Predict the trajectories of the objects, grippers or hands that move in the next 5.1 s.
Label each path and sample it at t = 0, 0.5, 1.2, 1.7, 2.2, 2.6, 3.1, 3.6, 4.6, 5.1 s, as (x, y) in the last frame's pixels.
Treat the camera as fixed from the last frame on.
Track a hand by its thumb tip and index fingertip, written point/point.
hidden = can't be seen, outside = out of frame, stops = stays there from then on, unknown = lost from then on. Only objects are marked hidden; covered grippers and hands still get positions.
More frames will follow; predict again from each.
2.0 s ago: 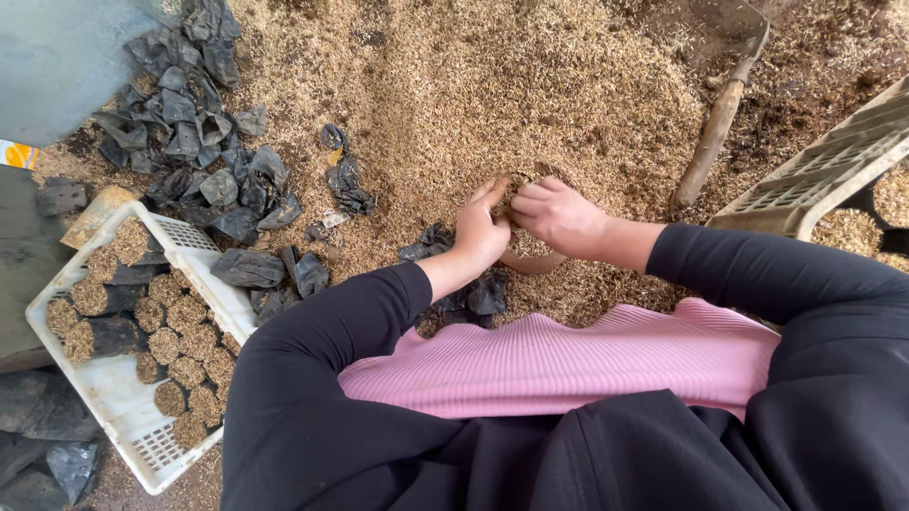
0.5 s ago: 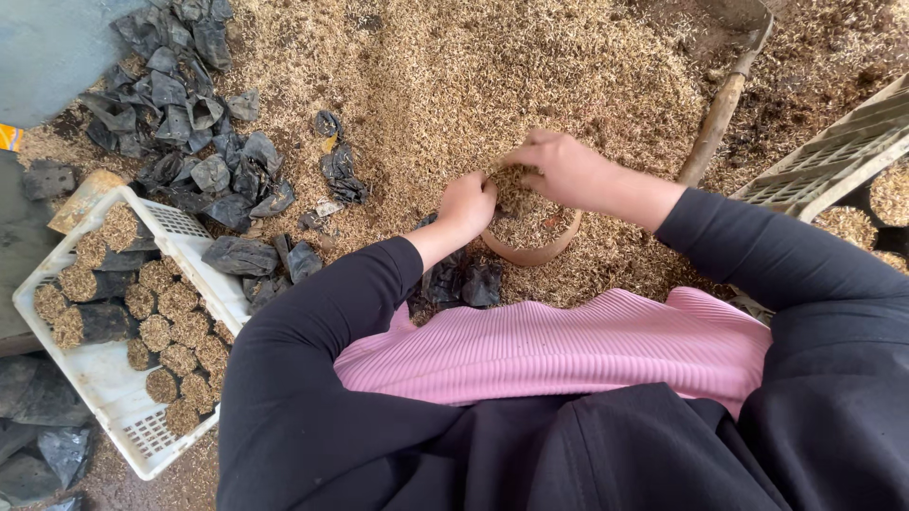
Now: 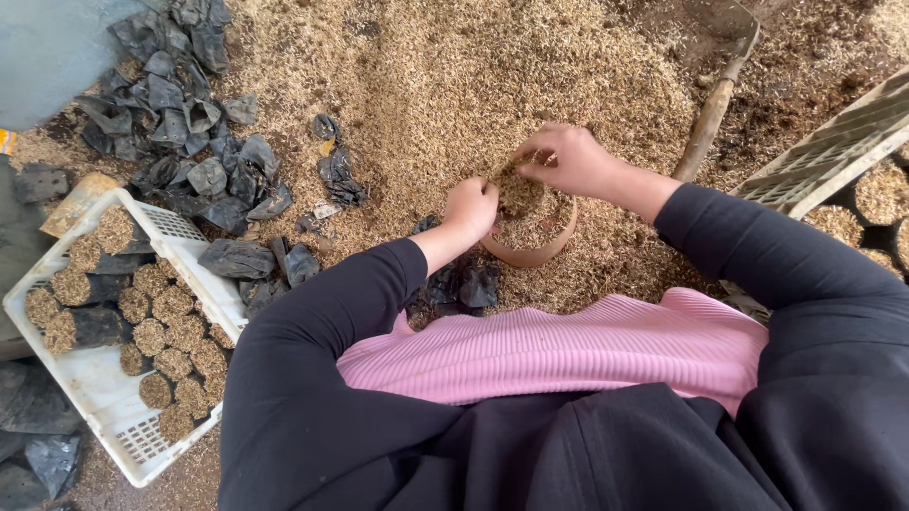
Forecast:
black plastic nursery bag: (517, 190) (508, 196) (506, 195) (511, 206) (508, 204) (511, 209) (512, 196) (494, 192) (505, 203) (517, 191)
left hand: (492, 187)/(496, 203) (489, 186)/(497, 196) (495, 186)/(495, 194) (495, 203)/(504, 205) (497, 190)/(493, 203) (502, 198)/(500, 212) (510, 186)/(498, 184) (473, 189)/(466, 200) (490, 196)/(499, 211) (492, 185)/(473, 190)
right hand: (523, 170)/(517, 162) (521, 193)/(507, 182) (514, 190)/(501, 178) (526, 203)/(508, 199) (523, 198)/(507, 189) (528, 217)/(513, 210) (530, 196)/(520, 183) (540, 223)/(523, 184) (514, 205)/(502, 199) (540, 125)/(537, 126)

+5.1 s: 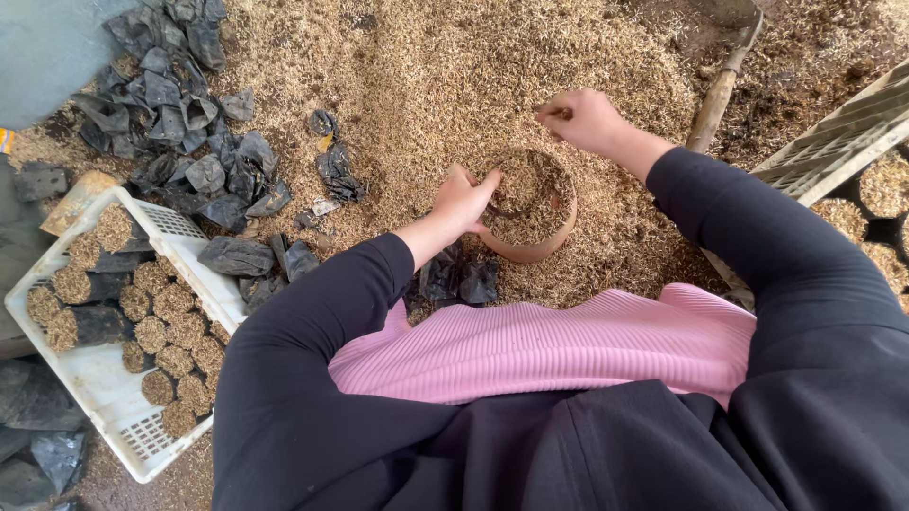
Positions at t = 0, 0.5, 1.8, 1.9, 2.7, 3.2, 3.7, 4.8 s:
black plastic nursery bag: (517, 186) (522, 182) (518, 187) (514, 191) (524, 195) (516, 194) (520, 192) (491, 195)
left hand: (492, 180)/(473, 185) (501, 179)/(486, 186) (500, 177)/(490, 191) (500, 175)/(497, 187) (506, 215)/(511, 208) (500, 223)/(500, 193) (502, 219)/(508, 208) (484, 178)/(470, 173)
right hand: (539, 119)/(537, 120) (531, 144)/(530, 131) (527, 177)/(521, 165) (523, 189)/(512, 179) (528, 199)/(520, 195) (529, 191)/(516, 184) (528, 191)/(511, 185) (499, 180)/(504, 188)

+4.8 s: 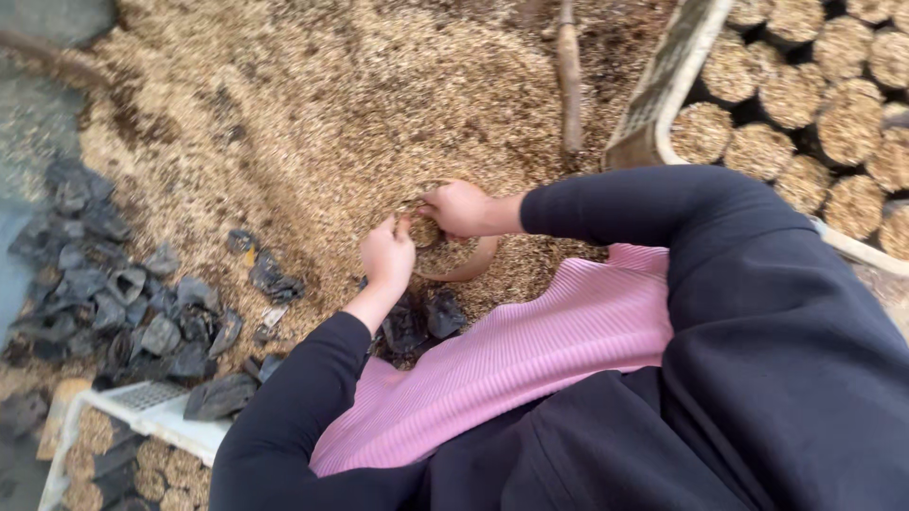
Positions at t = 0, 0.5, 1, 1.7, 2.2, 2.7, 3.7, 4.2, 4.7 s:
black plastic nursery bag: (420, 226) (547, 79) (875, 84) hidden hidden hidden hidden hidden hidden
black plastic nursery bag: hidden hidden hidden hidden hidden (400, 266) (353, 184) (361, 181) (358, 170)
left hand: (407, 214)/(394, 214) (391, 163)/(398, 162) (375, 240)/(380, 234) (332, 229)/(316, 236) (362, 263)/(353, 258) (388, 270)/(386, 261) (338, 178)/(334, 176) (355, 186)/(335, 181) (347, 190)/(324, 170)
right hand: (418, 210)/(428, 213) (587, 65)/(565, 49) outside/(905, 66) (827, 31)/(836, 32) (456, 230)/(429, 226) (415, 260)/(404, 242) (371, 167)/(344, 150) (364, 163)/(349, 143) (378, 159)/(353, 130)

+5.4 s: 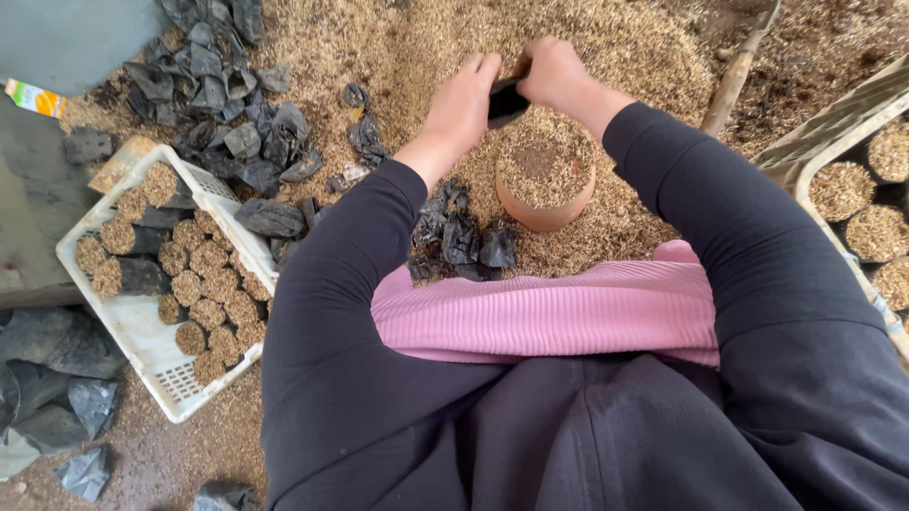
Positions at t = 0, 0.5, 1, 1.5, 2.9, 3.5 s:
black plastic nursery bag: (506, 102) (445, 92) (463, 112) (527, 159) (546, 146) (539, 142)
left hand: (483, 93)/(494, 70) (430, 98)/(442, 78) (442, 116)/(457, 92) (526, 146)/(537, 134) (525, 146)/(544, 119) (524, 147)/(537, 118)
right hand: (518, 85)/(516, 73) (470, 83)/(472, 63) (489, 136)/(480, 118) (541, 73)/(546, 63) (535, 104)/(557, 82) (549, 91)/(545, 81)

